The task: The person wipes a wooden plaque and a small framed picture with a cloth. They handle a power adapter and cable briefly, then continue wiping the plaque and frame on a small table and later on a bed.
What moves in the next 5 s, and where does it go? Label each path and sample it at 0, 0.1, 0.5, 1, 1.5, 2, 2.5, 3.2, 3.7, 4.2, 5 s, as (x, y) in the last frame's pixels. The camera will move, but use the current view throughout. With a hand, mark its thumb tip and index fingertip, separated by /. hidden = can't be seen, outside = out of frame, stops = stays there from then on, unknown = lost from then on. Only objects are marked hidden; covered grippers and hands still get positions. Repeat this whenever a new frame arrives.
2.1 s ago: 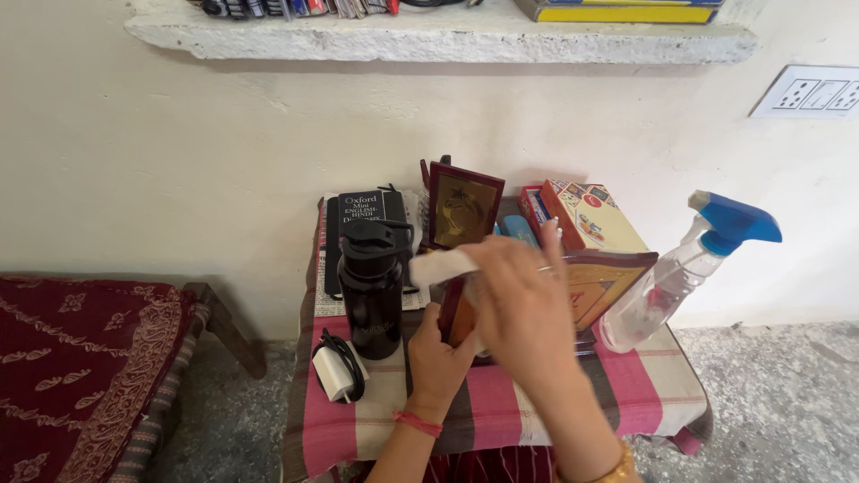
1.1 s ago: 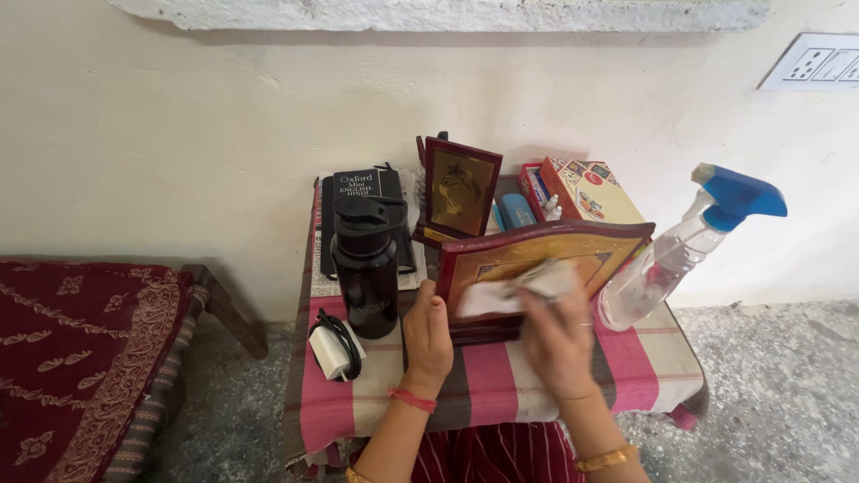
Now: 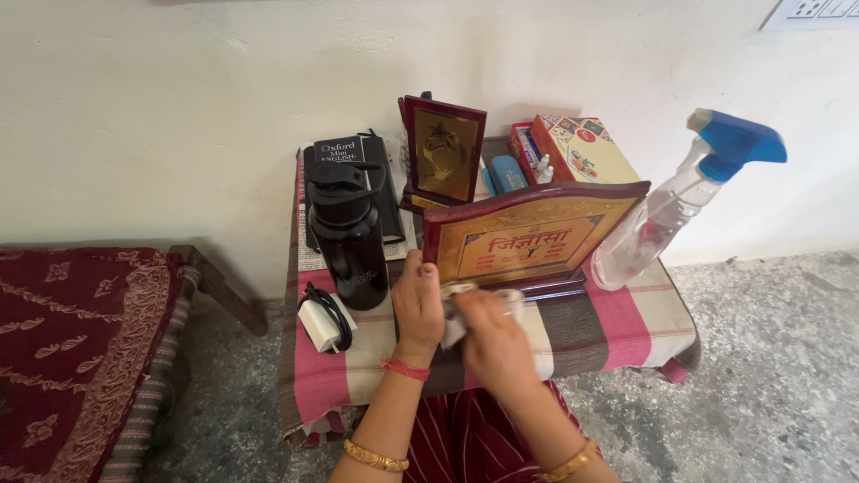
large wooden plaque with red lettering: (526, 246) (529, 244) (524, 243) (515, 233) (521, 237) (520, 236) (521, 235) (506, 256) (519, 248) (502, 252) (513, 236)
off-white wiping cloth: (470, 309) (485, 311) (567, 284) (521, 284) (528, 283) (486, 302) (498, 301) (502, 189) (446, 210) (501, 188) (516, 233)
left hand: (432, 263)/(434, 270) (448, 264)/(439, 266) (457, 263)/(438, 265) (453, 261)/(434, 264) (454, 262)/(434, 269) (454, 262)/(434, 267) (455, 261)/(435, 267) (461, 265)/(438, 269) stops
right hand: (479, 327)/(461, 297) (511, 320)/(494, 288) (580, 281)/(594, 263) (509, 316)/(525, 280) (534, 300)/(539, 278) (492, 314)/(509, 272) (510, 307)/(518, 273) (509, 188)/(537, 171) (472, 206)/(478, 191) (533, 181)/(530, 179) (541, 220)/(559, 185)

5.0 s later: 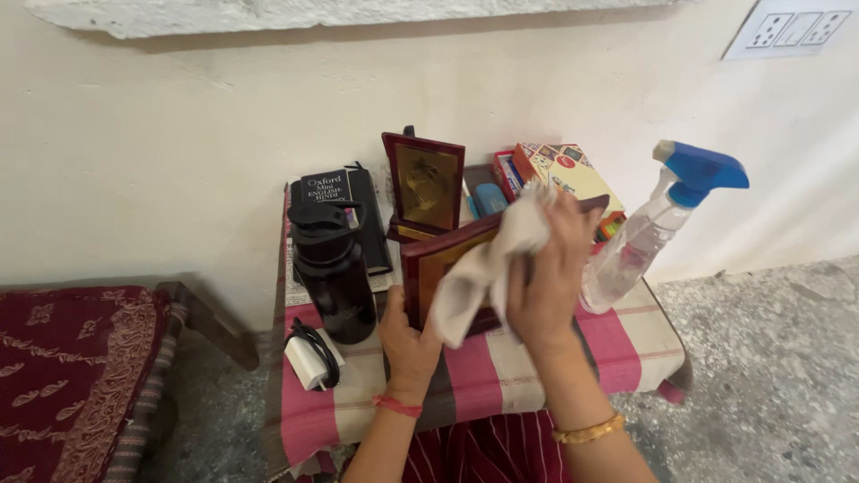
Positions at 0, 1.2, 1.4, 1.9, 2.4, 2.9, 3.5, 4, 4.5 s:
large wooden plaque with red lettering: (494, 266) (492, 272) (492, 272) (492, 272) (503, 263) (499, 268) (532, 366) (538, 384) (532, 390)
off-white wiping cloth: (494, 264) (536, 347) (514, 359) (561, 289) (434, 331) (498, 321) (537, 393) (541, 319) (495, 352)
left hand: (445, 298)/(421, 291) (453, 332)/(400, 313) (499, 382)/(478, 335) (409, 319)/(407, 296) (396, 302)/(416, 295) (437, 310)/(419, 307) (468, 370)/(441, 356) (472, 379)/(444, 362) (466, 378)/(441, 364)
right hand: (518, 250)/(532, 217) (607, 281)/(602, 257) (543, 312)/(535, 282) (569, 298)/(582, 255) (454, 346)/(436, 326) (528, 337)/(519, 310) (594, 420)/(542, 372) (545, 312)/(518, 302) (471, 331)/(438, 329)

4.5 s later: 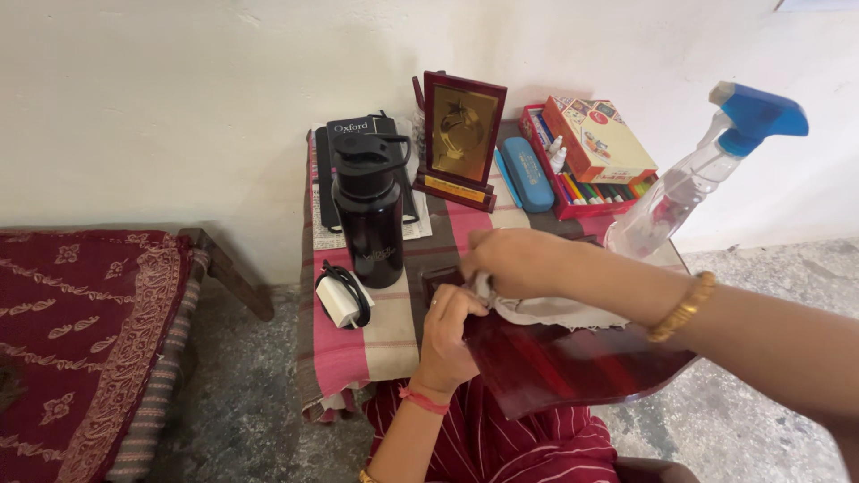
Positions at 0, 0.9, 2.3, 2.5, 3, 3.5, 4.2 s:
large wooden plaque with red lettering: (570, 342) (571, 346) (560, 348) (566, 345) (566, 342) (568, 312) (525, 233)
off-white wiping cloth: (530, 307) (518, 296) (501, 309) (518, 289) (504, 302) (597, 250) (580, 186)
left hand: (503, 329)/(480, 314) (503, 334)/(476, 320) (495, 330)/(474, 319) (501, 332)/(474, 320) (499, 330)/(475, 319) (501, 310)/(472, 300) (463, 240)/(459, 238)
right hand: (506, 287)/(473, 283) (501, 277)/(467, 270) (486, 297)/(462, 279) (528, 283)/(493, 268) (495, 290)/(474, 276) (603, 243)/(576, 231) (564, 253)/(602, 205)

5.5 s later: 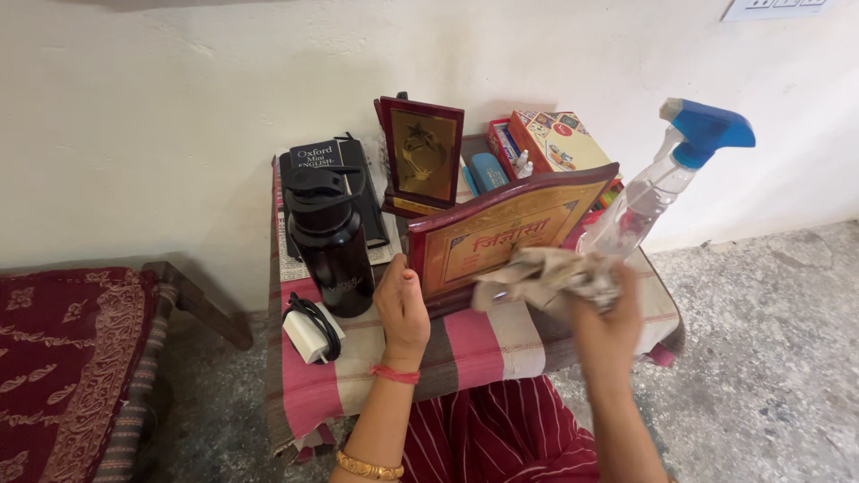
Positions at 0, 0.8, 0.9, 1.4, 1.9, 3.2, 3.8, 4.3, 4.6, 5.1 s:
large wooden plaque with red lettering: (507, 239) (502, 238) (503, 232) (505, 236) (505, 241) (505, 250) (503, 248) (481, 253) (475, 253) (482, 247)
off-white wiping cloth: (550, 282) (553, 260) (553, 264) (490, 291) (449, 299) (532, 178) (348, 308) (395, 245) (416, 300) (425, 249)
left hand: (407, 269)/(410, 284) (411, 269)/(410, 288) (411, 268)/(410, 287) (410, 265)/(407, 283) (399, 269)/(410, 274) (444, 265)/(436, 262) (364, 338)/(359, 293) (426, 259)/(396, 231) (426, 305)/(399, 284) (432, 262)/(411, 228)
right hand: (568, 288)/(590, 261) (535, 285)/(568, 255) (534, 291)/(563, 264) (475, 322)/(493, 286) (446, 322)/(454, 299) (572, 162)/(568, 146) (380, 332)/(360, 303) (462, 175)/(475, 186) stops

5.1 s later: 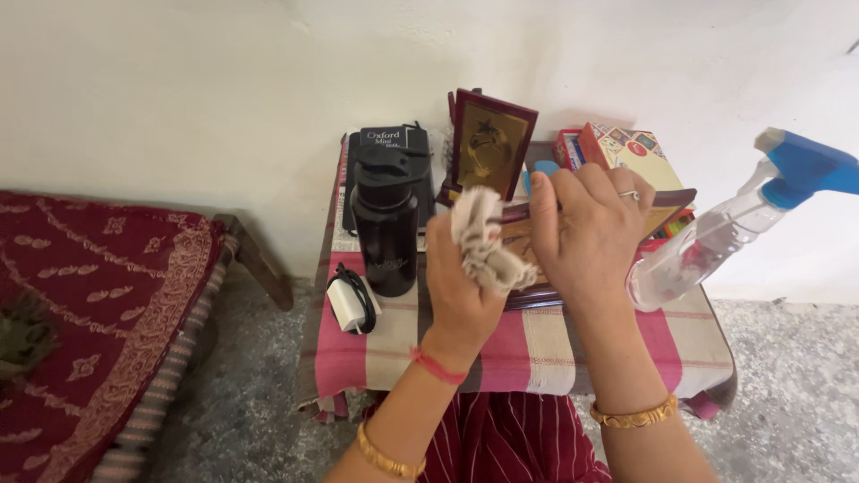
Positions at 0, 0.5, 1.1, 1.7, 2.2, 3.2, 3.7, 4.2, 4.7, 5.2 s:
large wooden plaque with red lettering: (544, 251) (562, 245) (562, 245) (552, 245) (568, 242) (561, 258) (578, 300) (541, 270) (537, 288) (510, 295)
off-white wiping cloth: (486, 244) (437, 299) (588, 276) (655, 191) (519, 280) (661, 206) (719, 285) (624, 359) (605, 348) (539, 366)
left hand: (490, 258)/(475, 222) (445, 327)/(433, 292) (507, 286)/(480, 251) (501, 231)/(493, 226) (502, 228)/(493, 228) (513, 245)/(498, 238) (506, 278)/(488, 276) (517, 142)/(524, 157) (525, 161)/(521, 153) (516, 208)/(488, 154)
right hand: (538, 175)/(548, 195) (545, 209)/(560, 183) (582, 310)/(596, 281) (633, 224)/(667, 184) (503, 304)/(528, 265) (697, 195)/(679, 183) (776, 278)/(747, 268) (673, 315)/(665, 280) (641, 251)/(607, 239) (539, 269)/(535, 263)

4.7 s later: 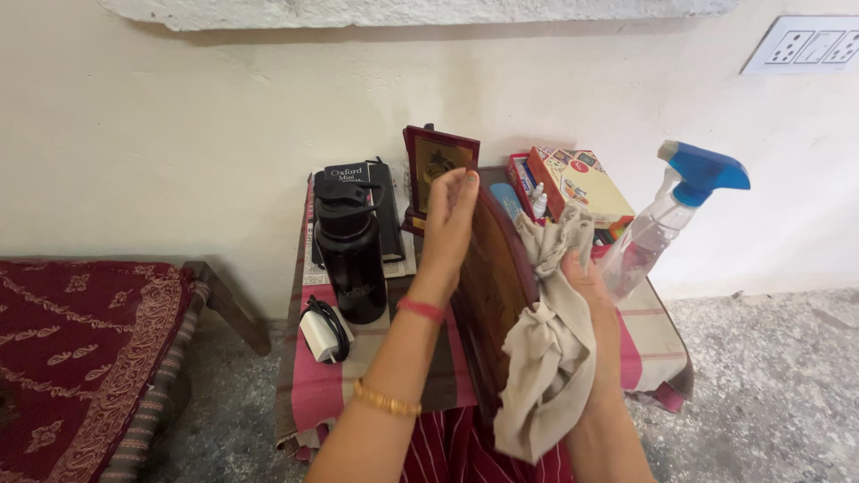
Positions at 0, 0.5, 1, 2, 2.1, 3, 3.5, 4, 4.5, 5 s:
large wooden plaque with red lettering: (494, 295) (465, 302) (458, 318) (503, 317) (503, 318) (504, 277) (506, 288) (621, 172) outside outside
off-white wiping cloth: (550, 342) (502, 369) (478, 304) (523, 425) (520, 433) (549, 338) (593, 280) outside outside outside
left hand: (473, 180)/(470, 173) (465, 222)/(438, 176) (442, 221)/(427, 183) (506, 221)/(502, 204) (506, 222)/(501, 205) (467, 282)/(441, 260) (440, 295)/(443, 285) (434, 189)/(451, 184) outside/(385, 57) (361, 0)/(411, 49)
right hand: (572, 252)/(545, 244) (495, 278)/(491, 273) (459, 233)/(442, 215) (494, 309)/(494, 293) (491, 301)/(489, 285) (523, 292)/(548, 282) (576, 251)/(592, 234) (752, 110)/(763, 99) outside outside

